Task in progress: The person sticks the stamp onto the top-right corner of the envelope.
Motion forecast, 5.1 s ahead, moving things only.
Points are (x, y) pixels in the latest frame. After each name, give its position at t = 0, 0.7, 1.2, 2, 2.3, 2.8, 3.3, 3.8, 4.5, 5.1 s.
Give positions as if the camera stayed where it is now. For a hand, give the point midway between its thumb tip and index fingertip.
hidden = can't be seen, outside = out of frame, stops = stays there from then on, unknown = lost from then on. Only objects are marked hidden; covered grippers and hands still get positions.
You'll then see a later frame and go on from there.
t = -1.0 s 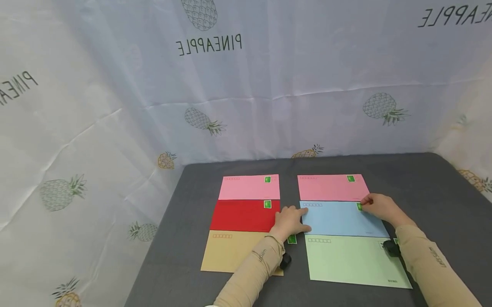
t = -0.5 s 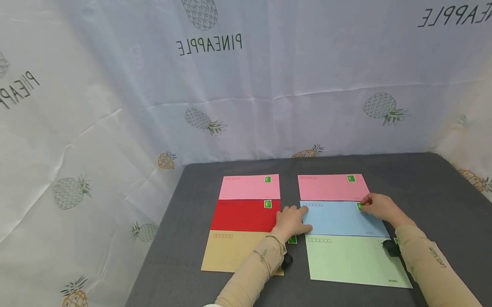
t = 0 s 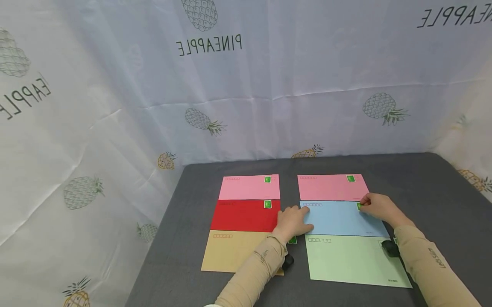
left hand: (312, 221) (313, 218) (307, 215) (283, 223) (272, 228) (252, 240) (234, 251) (220, 255) (216, 256) (216, 256)
right hand: (365, 210) (362, 204) (353, 199) (326, 205) (312, 215) (300, 231) (295, 239) stops

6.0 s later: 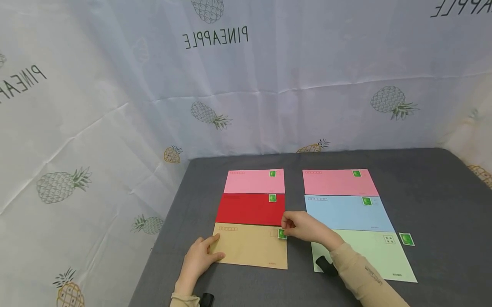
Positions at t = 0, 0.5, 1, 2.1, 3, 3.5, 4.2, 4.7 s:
right hand: (285, 234) (277, 233) (276, 231) (276, 234) (276, 236) (276, 236) (276, 227) (294, 222)

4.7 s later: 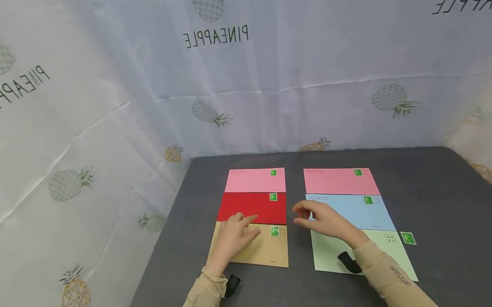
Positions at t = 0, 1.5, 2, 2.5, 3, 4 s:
left hand: (258, 227) (324, 243) (328, 250) stops
right hand: (295, 221) (399, 227) (417, 237) (415, 238) (416, 239) (416, 232)

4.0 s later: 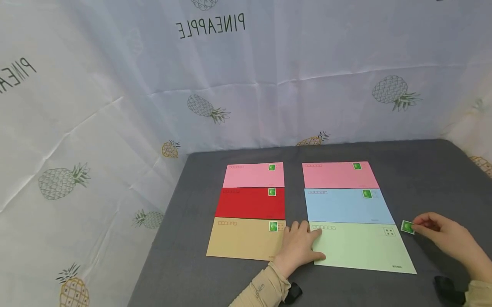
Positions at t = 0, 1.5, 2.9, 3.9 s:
green postage stamp: (408, 227) (381, 232) stops
right hand: (416, 227) (386, 231) (384, 235) unknown

